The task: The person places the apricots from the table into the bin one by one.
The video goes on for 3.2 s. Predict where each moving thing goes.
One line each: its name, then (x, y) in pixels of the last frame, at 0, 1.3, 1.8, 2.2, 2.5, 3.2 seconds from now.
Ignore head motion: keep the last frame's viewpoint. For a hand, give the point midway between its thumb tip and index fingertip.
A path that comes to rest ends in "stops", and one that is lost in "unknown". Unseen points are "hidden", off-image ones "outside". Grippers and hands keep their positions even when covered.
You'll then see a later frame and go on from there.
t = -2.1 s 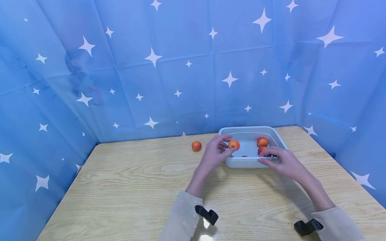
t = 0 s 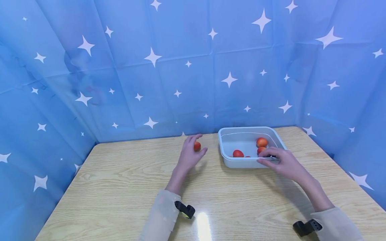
orange-red apricot: (197, 146) (196, 149) (197, 145) (201, 143) (205, 141) (220, 140)
left hand: (209, 142) (202, 148) (203, 145) (207, 142) (211, 140) (227, 140)

